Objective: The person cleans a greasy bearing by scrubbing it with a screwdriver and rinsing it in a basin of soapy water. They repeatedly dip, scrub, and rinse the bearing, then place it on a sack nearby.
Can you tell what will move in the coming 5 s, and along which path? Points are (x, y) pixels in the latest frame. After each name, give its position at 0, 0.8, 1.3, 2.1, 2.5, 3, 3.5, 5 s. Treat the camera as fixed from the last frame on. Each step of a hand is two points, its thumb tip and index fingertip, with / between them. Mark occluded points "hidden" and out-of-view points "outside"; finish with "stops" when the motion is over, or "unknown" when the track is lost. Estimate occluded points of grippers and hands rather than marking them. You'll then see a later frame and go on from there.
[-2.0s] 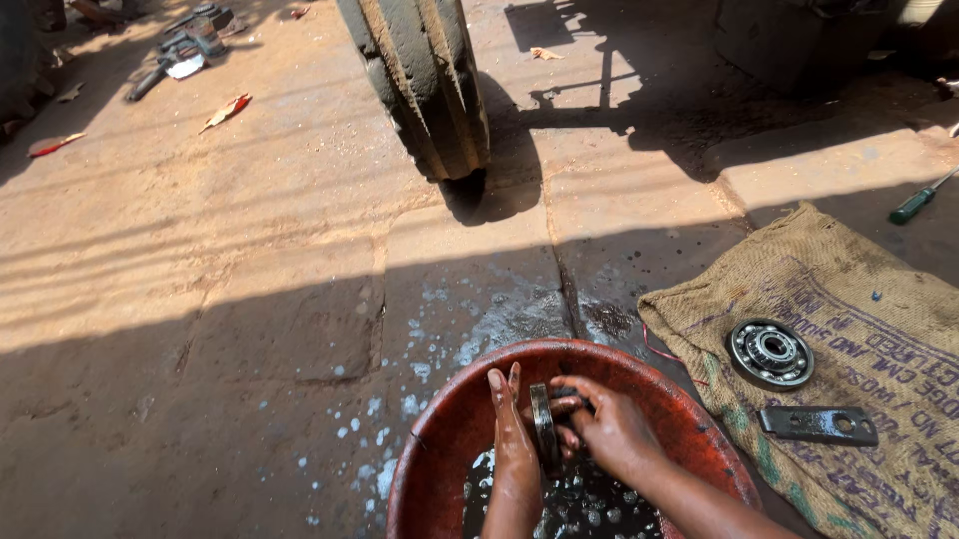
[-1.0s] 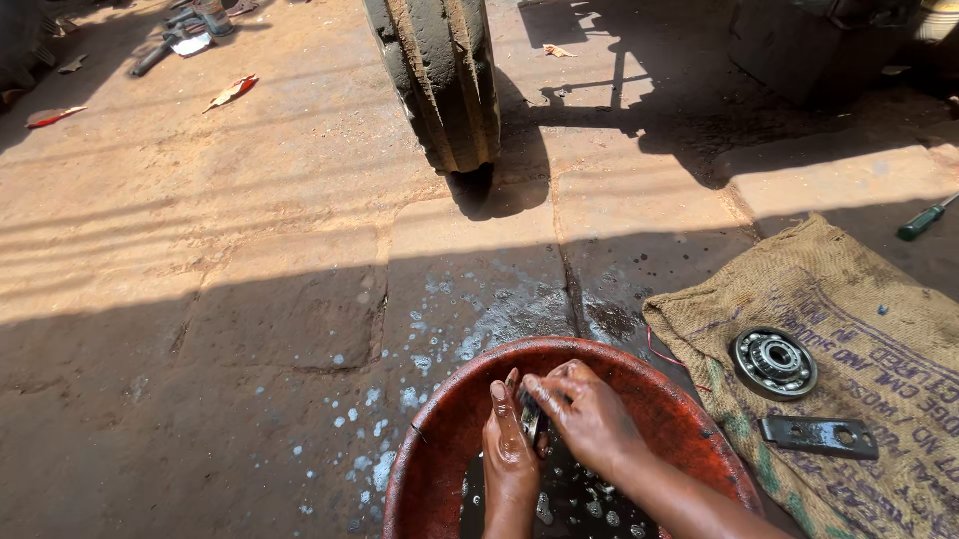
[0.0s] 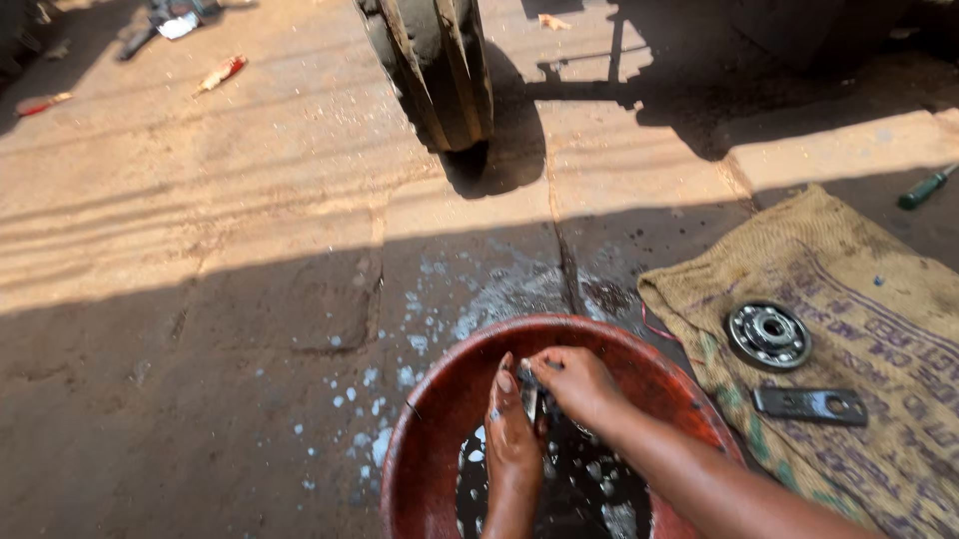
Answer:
steel ring bearing: (532, 398) (533, 408) (534, 389) (528, 390) (535, 396) (510, 399) (517, 380) (547, 393)
dark scrubbing rag: hidden (546, 409) (548, 399) (544, 391) (551, 393) (526, 369) (538, 364) (565, 403)
left hand: (490, 400)/(503, 380) (514, 392)/(515, 370) (498, 381)/(519, 350) (495, 379)/(515, 352) (501, 385)/(515, 352) (483, 373)/(505, 350) (486, 353)/(515, 355) (518, 381)/(522, 357)
right hand: (518, 377)/(518, 388) (534, 366)/(517, 375) (549, 344)/(524, 371) (528, 350)/(510, 368) (539, 353)/(522, 366) (514, 362)/(506, 362) (512, 385)/(514, 343) (556, 352)/(526, 386)

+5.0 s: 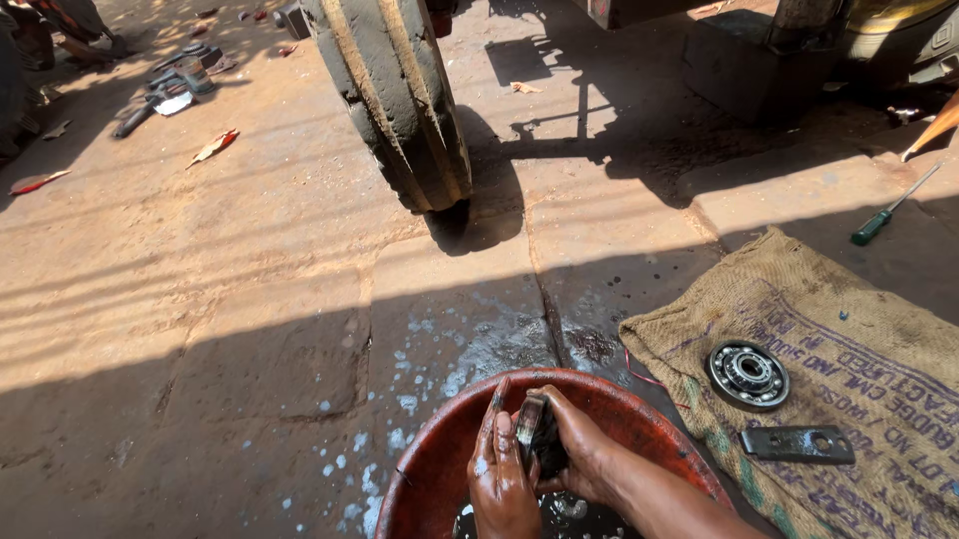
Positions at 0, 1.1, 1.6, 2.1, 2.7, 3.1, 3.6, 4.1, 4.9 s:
steel ring bearing: (529, 430) (509, 442) (507, 437) (520, 398) (528, 471) (508, 434) (532, 469) (546, 493) (556, 439)
dark scrubbing rag: (550, 439) (527, 423) (523, 421) (531, 364) (547, 449) (527, 402) (552, 456) (561, 442) (573, 422)
left hand: (501, 420)/(505, 395) (474, 418)/(485, 386) (475, 424)/(489, 392) (491, 360)/(518, 370) (492, 446)/(499, 391) (469, 404)/(509, 410) (506, 422)/(494, 383) (514, 427)/(503, 389) (523, 432)/(526, 384)
right hand: (538, 388)/(512, 424) (505, 397)/(496, 409) (505, 404)/(495, 409) (518, 357)/(504, 373) (532, 389)/(513, 409) (531, 360)/(510, 369) (512, 400)/(503, 416) (512, 408)/(505, 402) (567, 394)/(555, 395)

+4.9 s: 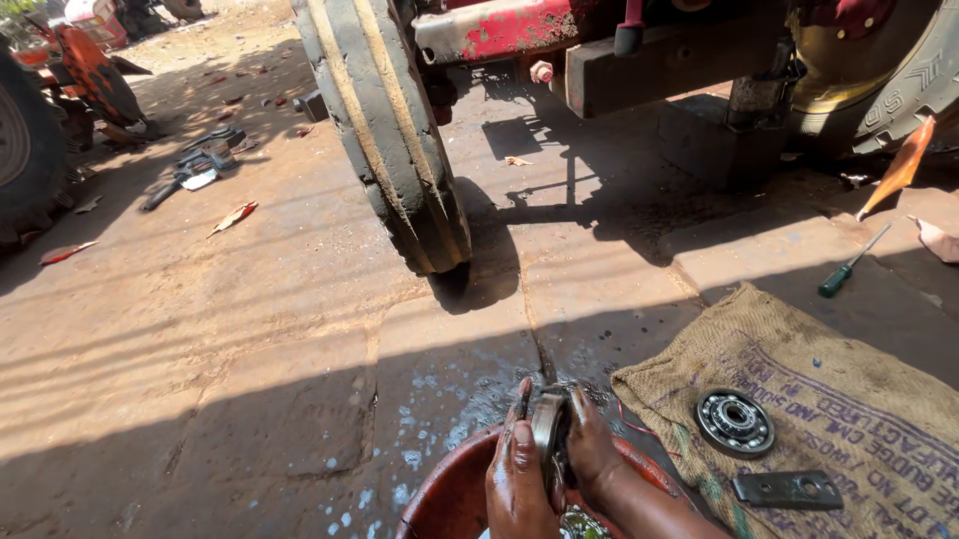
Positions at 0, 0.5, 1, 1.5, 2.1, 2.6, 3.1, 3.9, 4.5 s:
steel ring bearing: (548, 431) (524, 438) (526, 444) (536, 433) (530, 461) (530, 481) (550, 452) (536, 444) outside
dark scrubbing rag: (568, 434) (536, 430) (551, 450) (553, 443) (552, 473) (544, 490) (567, 476) (574, 501) (578, 517)
left hand: (523, 423)/(525, 391) (492, 419)/(494, 389) (494, 424)/(499, 391) (498, 427)/(505, 394) (500, 441)/(497, 421) (501, 452)/(521, 433) (521, 432)/(534, 411) (468, 416)/(517, 394) (467, 479)/(497, 501)
right hand: (562, 409)/(551, 412) (522, 408)/(511, 411) (530, 404)/(518, 435) (548, 389)/(515, 415) (529, 427)/(508, 449) (529, 448)/(522, 457) (554, 432)/(534, 443) (528, 477)/(509, 484) (574, 538)/(571, 501)

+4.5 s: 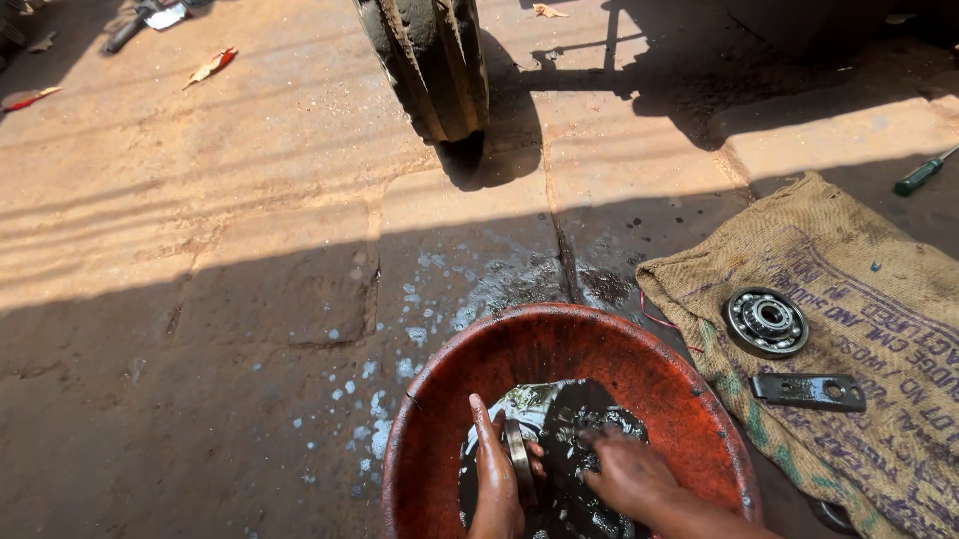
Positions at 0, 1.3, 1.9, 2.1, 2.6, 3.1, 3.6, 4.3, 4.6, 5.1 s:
steel ring bearing: (520, 461) (505, 457) (540, 421) (558, 446) (535, 454) (512, 432) (535, 420) (530, 437) (526, 438) (525, 452)
dark scrubbing rag: (593, 439) (528, 462) (555, 407) (557, 393) (547, 379) (553, 409) (573, 389) (584, 409) (589, 417) (596, 431)
left hand: (474, 398)/(505, 416) (474, 406)/(514, 415) (517, 375)/(555, 384) (527, 384)/(576, 423) (497, 420)/(515, 426) (460, 407)/(493, 405) (501, 403)/(514, 419) (495, 377)/(530, 417) (487, 380)/(533, 424) (501, 429)/(495, 441)
right hand: (587, 461)/(586, 421) (514, 447)/(521, 435) (545, 404)/(552, 377) (563, 368)/(562, 381) (545, 376)/(548, 371) (543, 417)/(551, 410) (562, 396)/(582, 382) (541, 406)/(557, 407) (554, 421)/(568, 400) (605, 464)/(595, 427)

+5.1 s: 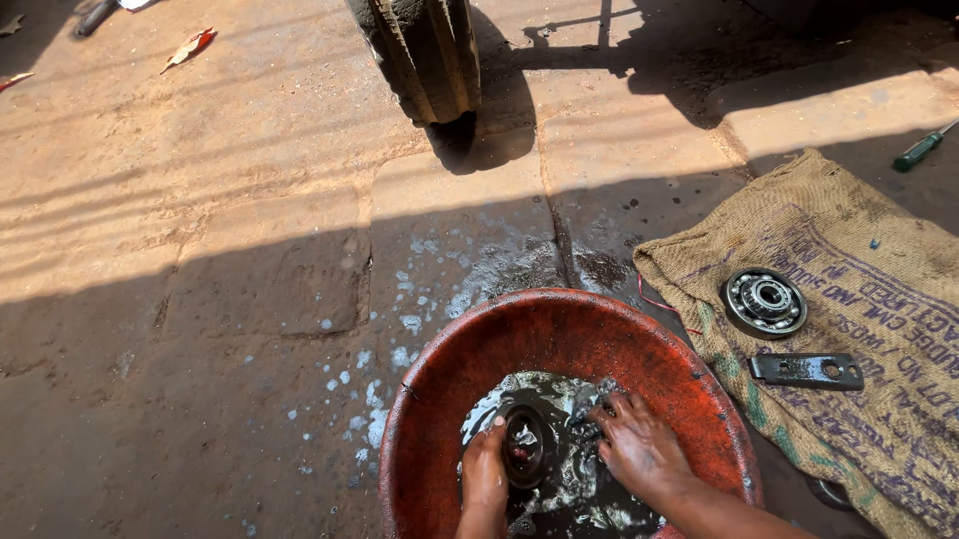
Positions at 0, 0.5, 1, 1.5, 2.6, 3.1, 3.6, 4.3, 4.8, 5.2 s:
steel ring bearing: (523, 445) (529, 425) (523, 435) (508, 446) (505, 467) (503, 463) (525, 443) (593, 463) (501, 450) (491, 425)
green-handled screwdriver: hidden hidden hidden hidden (560, 416) (568, 429) (568, 384) (572, 348) (634, 439) (605, 457)
left hand: (498, 423)/(492, 434) (521, 427)/(509, 419) (519, 450)/(509, 440) (481, 437)/(472, 453) (477, 437)/(485, 447) (478, 432)/(485, 446) (516, 417)/(511, 413) (580, 413)/(588, 404) (423, 406)/(484, 384) (431, 390)/(489, 376)
right hand: (604, 455)/(594, 418) (559, 492)/(539, 452) (530, 452)/(525, 457) (570, 497)/(580, 468) (581, 429)/(572, 406) (588, 438)/(579, 421) (589, 402)/(596, 398) (587, 373)/(594, 370) (655, 458)/(647, 413) (638, 472)/(622, 434)

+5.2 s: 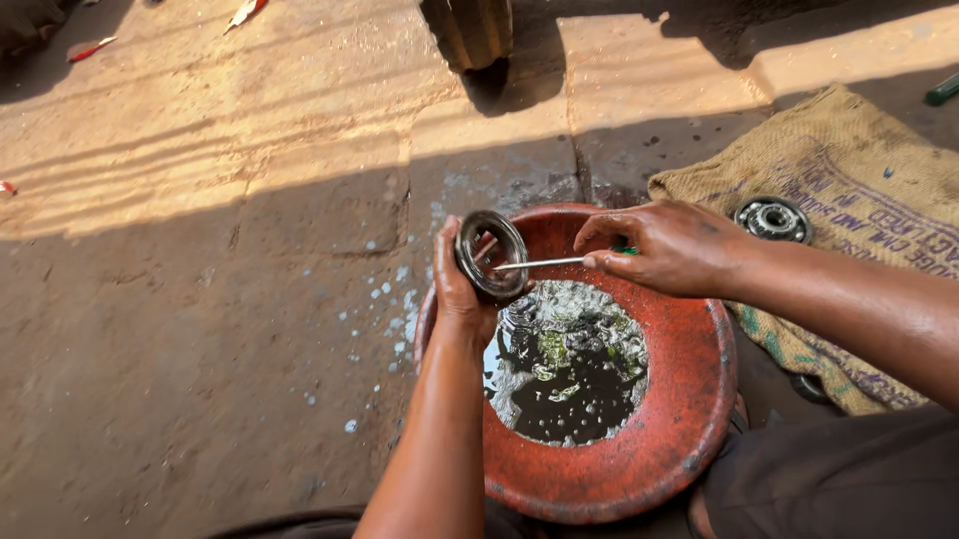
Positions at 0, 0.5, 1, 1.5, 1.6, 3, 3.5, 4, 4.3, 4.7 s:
steel ring bearing: (491, 256) (498, 260) (486, 260) (475, 260) (474, 256) (557, 298) (521, 268) (524, 281) (535, 299) (542, 264)
green-handled screwdriver: (571, 259) (563, 270) (551, 275) (541, 272) (541, 272) (588, 291) (568, 278) (576, 286) (568, 298) (585, 286)
black bearing seal ring: hidden hidden hidden hidden hidden hidden hidden hidden (536, 303) (541, 323)
left hand: (444, 220)/(492, 224) (443, 233)/(485, 226) (438, 234)/(481, 228) (425, 237)/(468, 231) (424, 237)/(464, 230) (524, 234)/(564, 256) (474, 225)/(533, 238) (486, 230)/(522, 247) (503, 246)/(543, 271) (497, 220)/(545, 237)
right hand: (591, 261)/(587, 249) (577, 265)/(564, 257) (580, 271)/(563, 270) (567, 271)/(557, 265) (566, 274)/(556, 265) (592, 304)/(628, 294) (575, 289)/(589, 272) (580, 293)/(625, 280) (566, 311)/(597, 295) (570, 303)/(616, 295)

